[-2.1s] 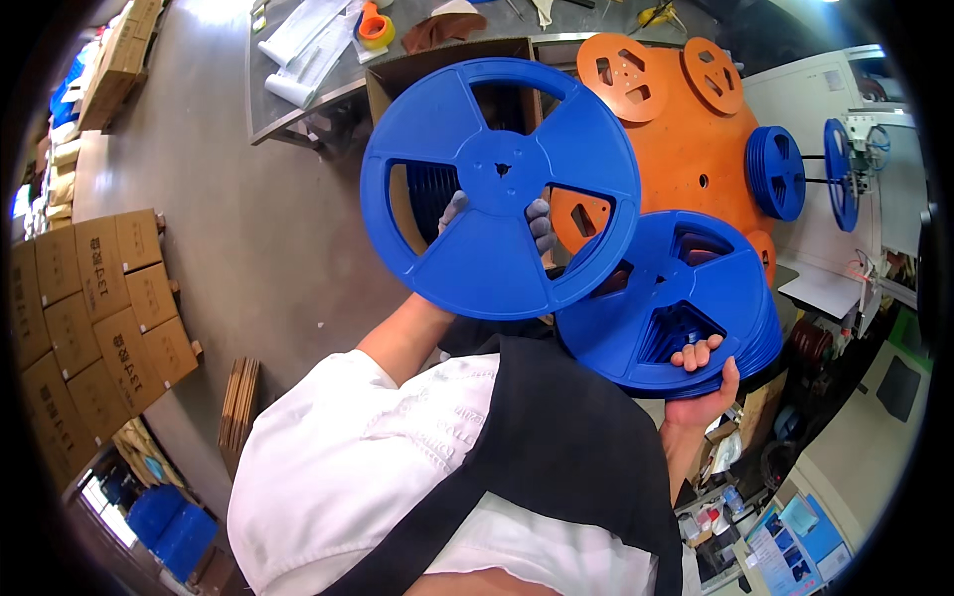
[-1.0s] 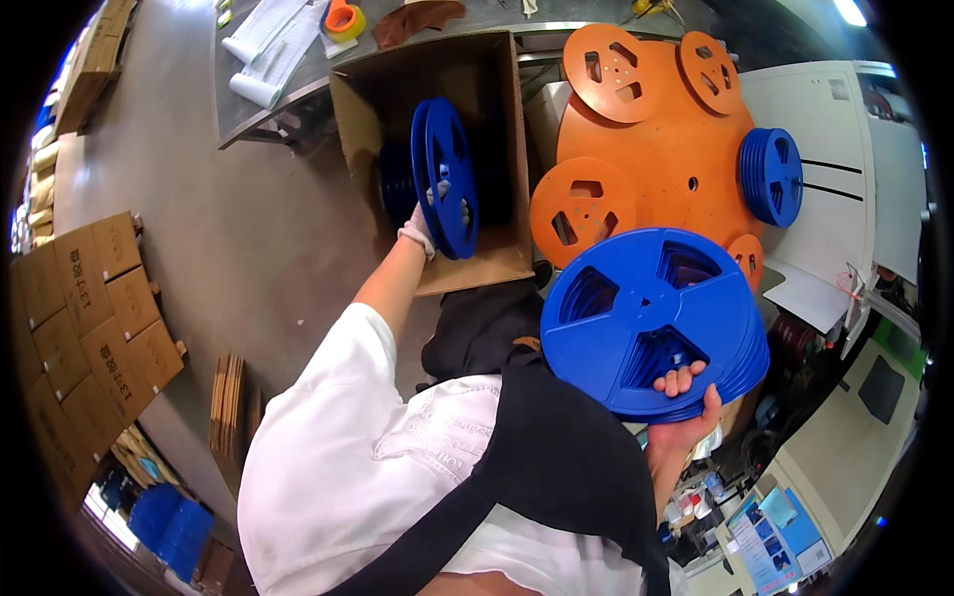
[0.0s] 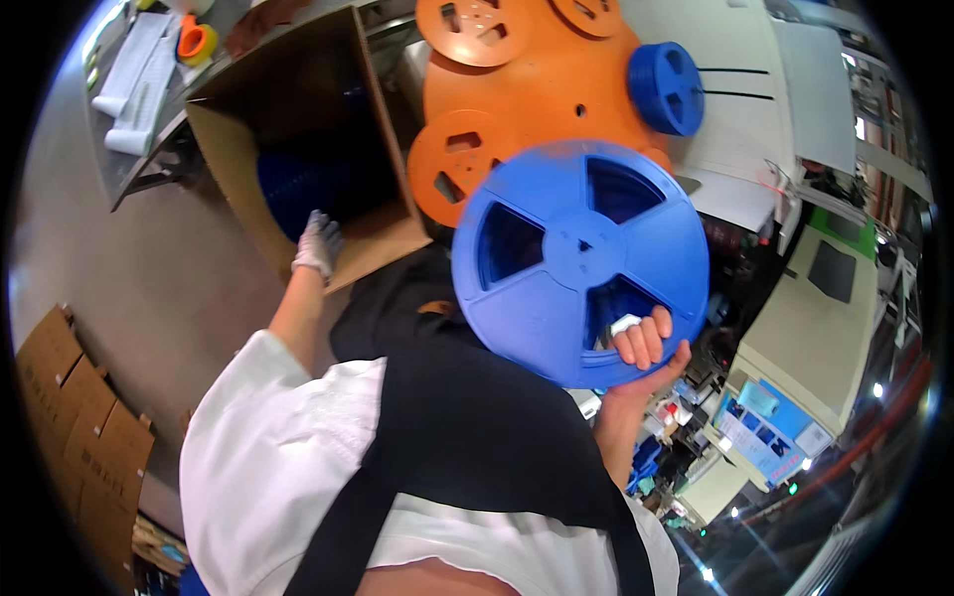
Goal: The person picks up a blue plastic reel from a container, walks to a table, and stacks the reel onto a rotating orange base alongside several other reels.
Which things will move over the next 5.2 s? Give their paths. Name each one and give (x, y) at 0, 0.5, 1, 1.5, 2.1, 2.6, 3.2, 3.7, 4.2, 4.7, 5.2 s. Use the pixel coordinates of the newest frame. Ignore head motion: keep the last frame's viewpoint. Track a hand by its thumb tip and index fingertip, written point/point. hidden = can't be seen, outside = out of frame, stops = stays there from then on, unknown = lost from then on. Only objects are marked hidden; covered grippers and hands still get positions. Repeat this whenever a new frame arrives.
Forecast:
blue plastic reel: (583, 247) (549, 271) (573, 294) (576, 296) (569, 288) (539, 265) (347, 203) (350, 185) (338, 175) (318, 127) hidden
blue plastic reel: hidden hidden hidden hidden hidden hidden (533, 254) (530, 238) (538, 235) (550, 251) (558, 255)
stack of blue plastic reels: (584, 265) (558, 269) (575, 299) (579, 303) (573, 297) (572, 299) (564, 280) (558, 263) (556, 260) (564, 270) (568, 271)
left hand: (312, 211)/(328, 213) (401, 180)/(388, 141) (562, 325)/(603, 282) (575, 318)/(616, 276) (536, 320)/(566, 279) (516, 309)/(505, 243) (313, 247)/(395, 228) (326, 226)/(389, 203) (319, 206)/(370, 189) (319, 131)/(334, 140) (309, 208)/(323, 190)
right hand: (689, 342)/(667, 336) (676, 380)/(644, 374) (662, 409)/(630, 397) (661, 407)/(626, 396) (662, 404)/(628, 394) (652, 369)/(611, 354) (616, 314)/(593, 290) (624, 296)/(601, 275) (635, 291)/(610, 276) (639, 319)/(615, 305) (654, 324)/(627, 312)

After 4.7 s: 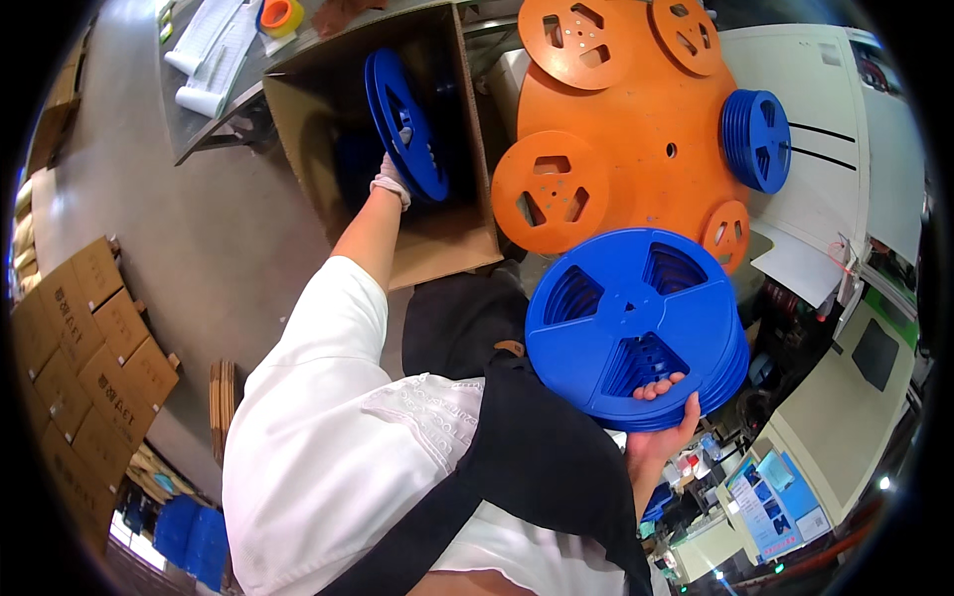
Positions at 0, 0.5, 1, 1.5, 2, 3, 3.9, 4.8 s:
blue plastic reel: (629, 307) (636, 314) (649, 321) (635, 352) (635, 361) (639, 360) (623, 353) (409, 239)
stack of blue plastic reels: (638, 329) (643, 332) (649, 324) (641, 361) (639, 369) (644, 369) (641, 364) (634, 361)
left hand: (406, 129)/(421, 140) (385, 203)/(401, 187) (416, 197)/(411, 178) (601, 420)/(653, 392) (583, 355)/(615, 311) (635, 420)/(688, 402) (548, 273)/(541, 218) (379, 279)/(458, 269)
right hand: (697, 394)/(679, 375) (710, 403)/(688, 387) (736, 431)/(708, 422) (716, 465)/(683, 454) (707, 478)/(675, 467) (707, 472)/(668, 457) (709, 470)/(676, 456) (687, 407)/(663, 386)

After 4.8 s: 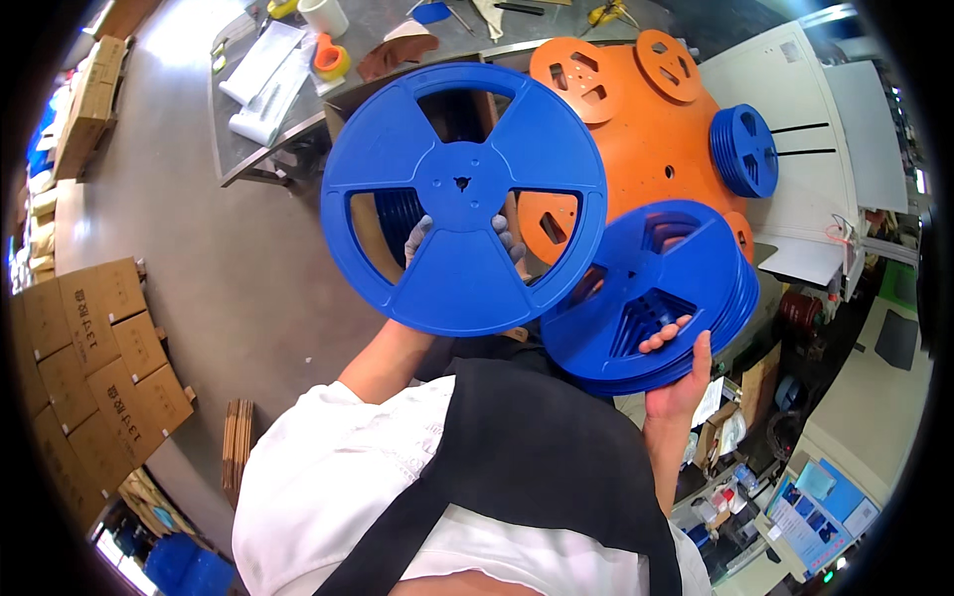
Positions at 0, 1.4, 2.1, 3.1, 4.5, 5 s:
blue plastic reel: (462, 183) (447, 153) hidden hidden hidden hidden
blue plastic reel: (632, 274) (629, 272) (657, 271) (637, 279) (647, 258) (508, 190)
stack of blue plastic reels: (651, 298) (646, 287) (659, 283) (649, 285) (651, 282) (638, 262)
left hand: (437, 215)/(498, 210) (447, 157)/(456, 161) (453, 208)/(458, 206) (597, 265)/(611, 225) (558, 225)/(544, 188) (518, 229)/(541, 206)
right hand: (709, 332)/(683, 319) (698, 334)/(684, 323) (761, 349)/(728, 338) (750, 379)/(709, 372) (752, 338)/(716, 328) (673, 307)/(651, 283)

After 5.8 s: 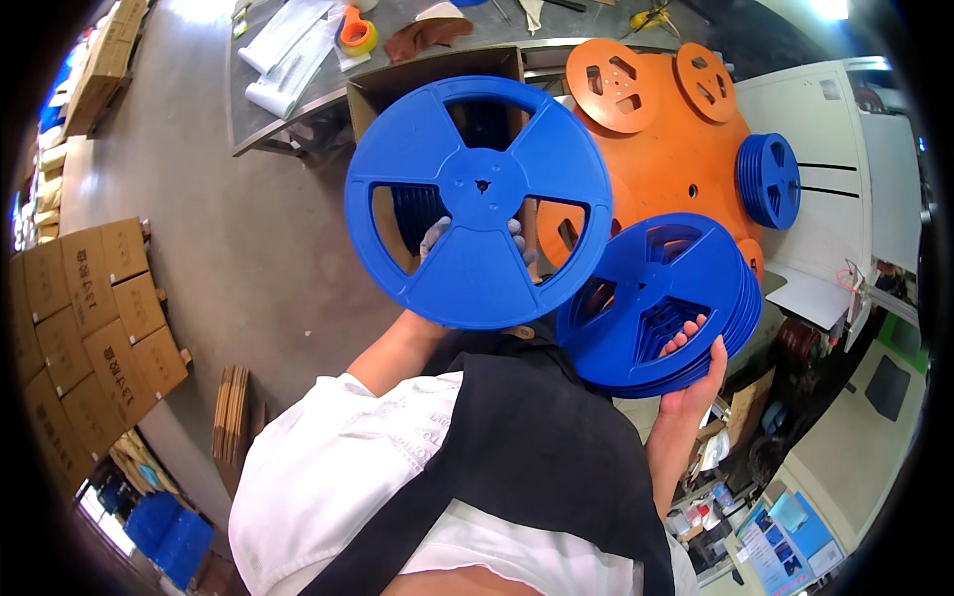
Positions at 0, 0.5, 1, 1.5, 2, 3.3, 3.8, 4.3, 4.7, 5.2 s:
blue plastic reel: (481, 186) (447, 158) (470, 153) hidden hidden hidden hidden hidden hidden hidden
blue plastic reel: (642, 286) (642, 282) (655, 301) (666, 291) (648, 309) (667, 299) (640, 283) (504, 211) (504, 212) (556, 240)
stack of blue plastic reels: (659, 305) (662, 300) (675, 317) (679, 302) (674, 315) (660, 308) (669, 311) (664, 320) (663, 323) (663, 308)
left hand: (450, 215)/(509, 212) (445, 162)/(456, 172) (453, 164)/(467, 173) (457, 225)/(458, 218) (591, 226)/(593, 177) (512, 243)/(508, 216) (621, 331)/(615, 261) (466, 238)/(534, 239) (466, 236)/(532, 244) (510, 256)/(566, 285)
right hand: (721, 337)/(702, 317) (701, 357)/(688, 341) (708, 376)/(696, 361) (742, 388)/(727, 364) (744, 409)/(719, 386) (750, 409)/(728, 393) (735, 388)/(698, 355) (706, 351)/(678, 339) (699, 358)/(676, 344) (689, 327)/(670, 296)

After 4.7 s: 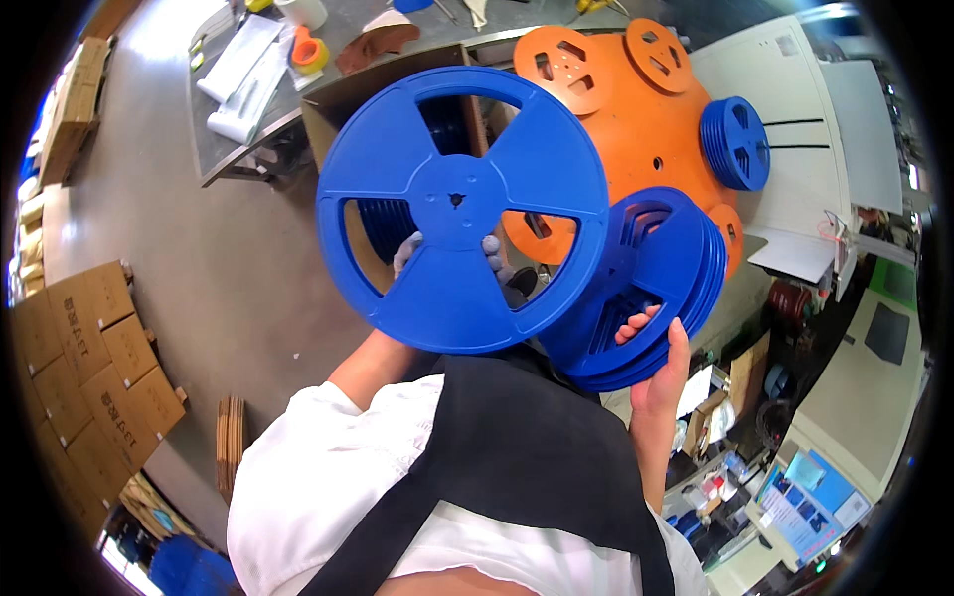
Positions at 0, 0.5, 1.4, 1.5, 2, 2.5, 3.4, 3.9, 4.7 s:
blue plastic reel: (456, 200) (511, 220) (535, 258) (541, 260) (548, 270) (553, 269) (595, 283) (590, 264) (400, 165)
stack of blue plastic reels: (638, 291) (633, 274) (611, 283) (613, 281) (625, 288) (619, 290) (624, 288) (614, 299) (637, 311)
left hand: (421, 228)/(489, 228) (469, 242)/(529, 264) (593, 333)/(636, 284) (639, 309)/(679, 260) (642, 352)/(693, 318) (637, 300)/(681, 267) (434, 194)/(437, 178) (446, 265)/(474, 237) (387, 179)/(386, 163)
right hand: (680, 321)/(654, 310) (663, 288)/(640, 261) (649, 310)/(635, 290) (646, 326)/(631, 300) (648, 345)/(647, 308) (640, 360)/(633, 323) (695, 353)/(683, 332) (701, 327)/(682, 307) (676, 340)/(658, 329)

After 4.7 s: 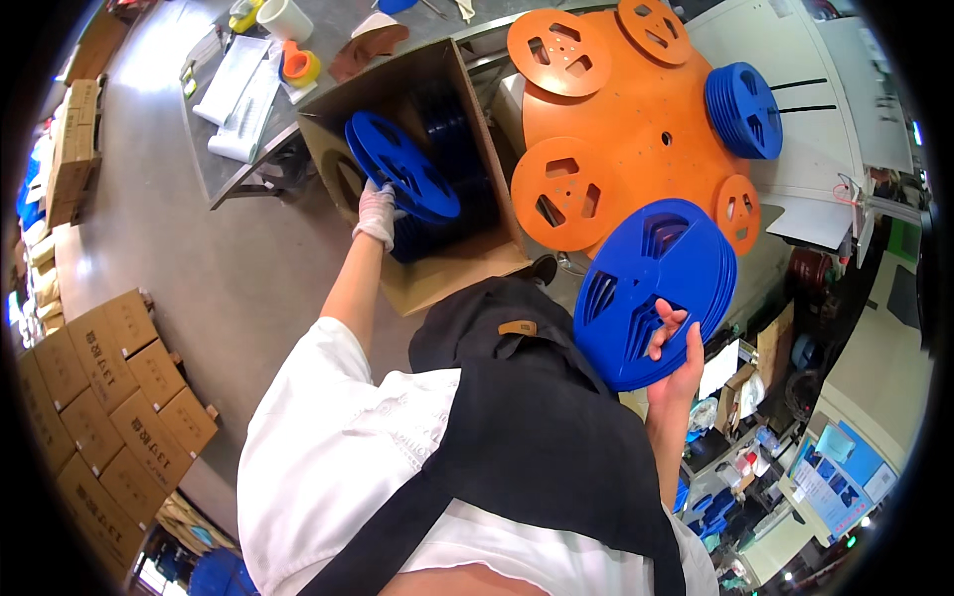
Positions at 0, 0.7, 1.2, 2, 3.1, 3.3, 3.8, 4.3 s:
blue plastic reel: (638, 279) (657, 262) (640, 242) (617, 253) (577, 234) (625, 240) (649, 213) (657, 218)
stack of blue plastic reels: (656, 295) (675, 274) (641, 248) (619, 265) (614, 253) (628, 264) (647, 243) (657, 250)
left hand: (391, 183)/(388, 167) (433, 220)/(422, 205) (438, 221)/(435, 204) (606, 275)/(624, 219) (566, 264)/(548, 213) (525, 274)/(526, 237) (587, 313)/(565, 235) (583, 316)/(558, 238)
right hand: (698, 322)/(678, 312) (740, 339)/(706, 319) (756, 337)/(727, 334) (741, 346)/(705, 347) (731, 308)/(672, 287) (754, 307)/(719, 300) (769, 319)/(740, 310) (775, 323)/(747, 313)

